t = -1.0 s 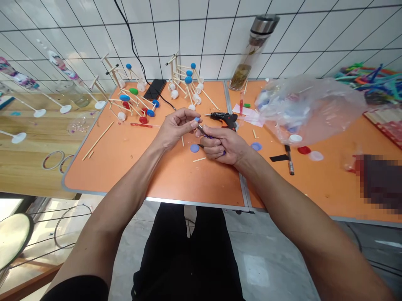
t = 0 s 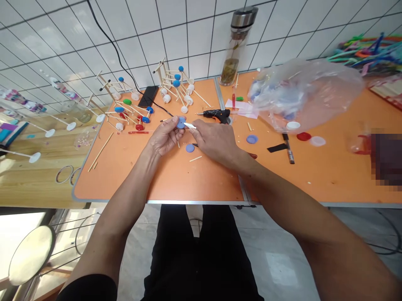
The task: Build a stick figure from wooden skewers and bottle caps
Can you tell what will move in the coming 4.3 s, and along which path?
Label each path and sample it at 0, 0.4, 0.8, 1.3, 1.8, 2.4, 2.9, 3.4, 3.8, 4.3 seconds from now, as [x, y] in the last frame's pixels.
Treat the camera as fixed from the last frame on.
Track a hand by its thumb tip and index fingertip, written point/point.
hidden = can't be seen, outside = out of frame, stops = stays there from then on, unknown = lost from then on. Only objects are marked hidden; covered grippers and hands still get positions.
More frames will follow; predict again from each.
blue bottle cap: [182, 123] [183, 124] [182, 130] [176, 122] [170, 115] [182, 129] [185, 134] [187, 139] stops
blue bottle cap: [190, 148] [190, 148] [190, 148] [190, 148] [193, 138] [198, 125] [192, 125] [185, 119] stops
small purple-handled snips: [192, 126] [191, 127] [189, 129] [192, 135] [190, 148] [206, 121] [205, 120] [198, 115] [194, 122] [194, 122]
left hand: [182, 114]/[184, 119] [185, 114]/[185, 121] [190, 113]/[184, 130] [192, 117]/[184, 122] [166, 102]/[174, 108] [186, 132]/[185, 128] [202, 133]/[194, 126] [192, 121]/[189, 115] [185, 115]/[185, 112] [182, 116]/[183, 116]
right hand: [192, 129]/[196, 130] [193, 130]/[197, 130] [200, 133]/[196, 133] [187, 131]/[191, 139] [188, 150]/[188, 148] [200, 125]/[200, 125] [193, 127]/[198, 126] [191, 112]/[195, 124] [192, 126]/[192, 125] [195, 124]/[196, 122]

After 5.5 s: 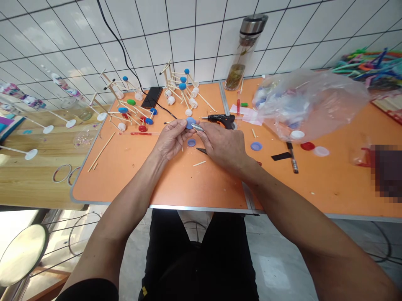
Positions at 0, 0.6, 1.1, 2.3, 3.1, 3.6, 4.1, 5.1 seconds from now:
left hand: [189, 118]/[188, 123] [190, 117]/[188, 123] [190, 115]/[190, 122] [195, 124]/[197, 122] [192, 127]/[197, 119] [194, 128]/[198, 121] [198, 127]/[201, 125] [198, 123]/[196, 122]
right hand: [199, 132]/[198, 126] [201, 131]/[198, 127] [201, 131]/[199, 127] [206, 133]/[205, 129] [198, 131]/[198, 140] [198, 130]/[195, 139] [198, 131]/[198, 138] [198, 129]/[200, 138]

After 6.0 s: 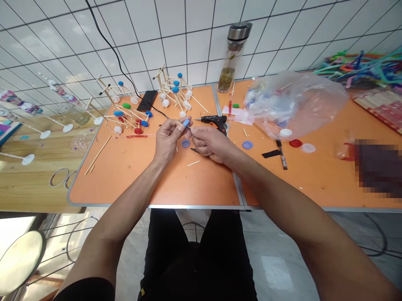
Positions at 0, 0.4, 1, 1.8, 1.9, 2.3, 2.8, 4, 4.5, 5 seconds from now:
blue bottle cap: [186, 123] [179, 124] [175, 123] [170, 120] [170, 120] [172, 120] [181, 123] [188, 125] stops
small purple-handled snips: [192, 130] [193, 129] [197, 128] [193, 141] stops
short wooden skewer piece: [193, 163] [193, 163] [193, 163] [193, 163] [193, 163] [188, 162] [189, 131] [192, 131] stops
left hand: [187, 125]/[181, 128] [178, 118]/[175, 124] [171, 118]/[174, 118] [166, 116]/[165, 109] [166, 117]/[165, 110] [167, 115]/[168, 110] [179, 119]/[180, 117] [190, 125]/[192, 126] stops
right hand: [190, 129]/[189, 139] [195, 132]/[197, 131] [198, 132]/[199, 129] [195, 151]/[193, 154] [196, 156]/[196, 160] [195, 156]/[195, 160] [196, 130]/[189, 133] [195, 131]/[195, 136] stops

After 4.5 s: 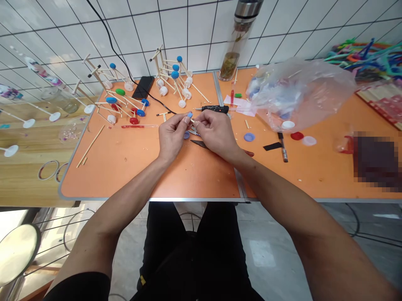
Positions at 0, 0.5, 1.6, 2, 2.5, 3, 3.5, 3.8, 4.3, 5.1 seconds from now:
blue bottle cap: [186, 135] [186, 135] [186, 133] [180, 117] [181, 116] [186, 118] [186, 117] [184, 118] [181, 119] hidden
blue bottle cap: [190, 115] [191, 115] [198, 110] [194, 113] [190, 118] [191, 118] [191, 119] [189, 118] [191, 117] [187, 116]
short wooden skewer piece: [193, 121] [193, 121] [201, 112] [197, 115] hidden hidden hidden hidden [194, 118] [193, 117]
left hand: [191, 115]/[193, 118] [192, 115]/[195, 116] [186, 138]/[186, 135] [189, 119]/[184, 112] [191, 119]/[186, 109] [195, 122]/[196, 110] [193, 123]/[194, 111] [195, 124]/[195, 115] [186, 121]/[186, 117] [193, 112]/[186, 116]
right hand: [194, 122]/[198, 128] [194, 121]/[197, 127] [200, 113]/[202, 118] [196, 117]/[199, 121] [192, 120]/[195, 125] [195, 120]/[196, 124] [197, 121]/[197, 125] stops

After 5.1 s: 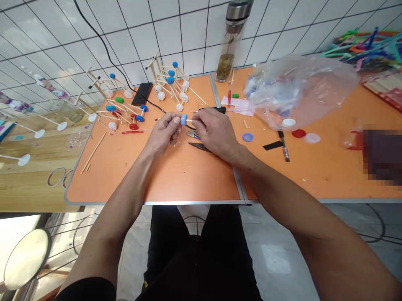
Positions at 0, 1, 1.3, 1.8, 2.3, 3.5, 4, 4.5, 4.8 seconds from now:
blue bottle cap: hidden [175, 127] [172, 125] [174, 127] [172, 126] [170, 113] [172, 114] [168, 112] [167, 111]
blue bottle cap: [183, 120] [188, 121] [185, 118] [188, 121] [187, 148] [187, 139] [189, 153] stops
small purple-handled snips: [194, 135] [194, 135] [194, 135] [194, 135] hidden hidden [194, 135] [186, 126] [189, 119]
short wooden skewer piece: [189, 120] [186, 121] [189, 119] [183, 122] [184, 150] [184, 140] [191, 152] stops
left hand: [187, 116]/[182, 120] [193, 119]/[190, 122] [190, 121]/[185, 118] [191, 121]/[188, 120] [171, 118]/[176, 116] [175, 113]/[173, 108] [170, 113]/[171, 110] [166, 111]/[167, 109] [165, 110]/[166, 108]
right hand: [194, 122]/[192, 126] [193, 123]/[192, 128] [193, 123]/[190, 123] [194, 123]/[192, 126] [192, 145]/[191, 150] [194, 139]/[192, 143] [201, 137]/[202, 140] [194, 131]/[196, 134] [194, 124]/[195, 125]

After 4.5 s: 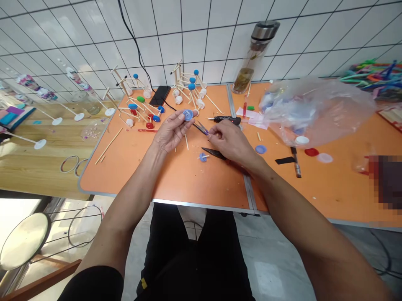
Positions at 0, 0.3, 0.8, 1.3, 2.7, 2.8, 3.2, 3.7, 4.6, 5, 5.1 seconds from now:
blue bottle cap: [188, 115] [186, 114] [193, 119] [197, 120] [198, 117] [198, 117] [198, 117] [200, 117] [200, 118] [199, 122] [200, 122]
small purple-handled snips: [205, 130] [211, 124] [209, 129] [205, 127] [210, 129] [210, 129] [210, 129] [207, 128] [213, 133] [204, 129] [206, 130]
left hand: [186, 115]/[187, 113] [185, 113]/[186, 111] [192, 118]/[192, 115] [196, 119]/[196, 116] [195, 118]/[194, 114] [195, 118]/[194, 114] [198, 118]/[195, 114] [202, 120]/[199, 114] [203, 122]/[200, 116] [201, 124]/[199, 119] [201, 124]/[199, 120]
right hand: [210, 136]/[211, 139] [212, 130]/[213, 131] [205, 131]/[200, 125] [207, 131]/[202, 126] [206, 129]/[200, 125] [206, 128]/[199, 125] [206, 128]/[200, 124] [204, 126]/[204, 129] [206, 127]/[205, 129] [203, 130]/[204, 132] [204, 132]/[201, 131]

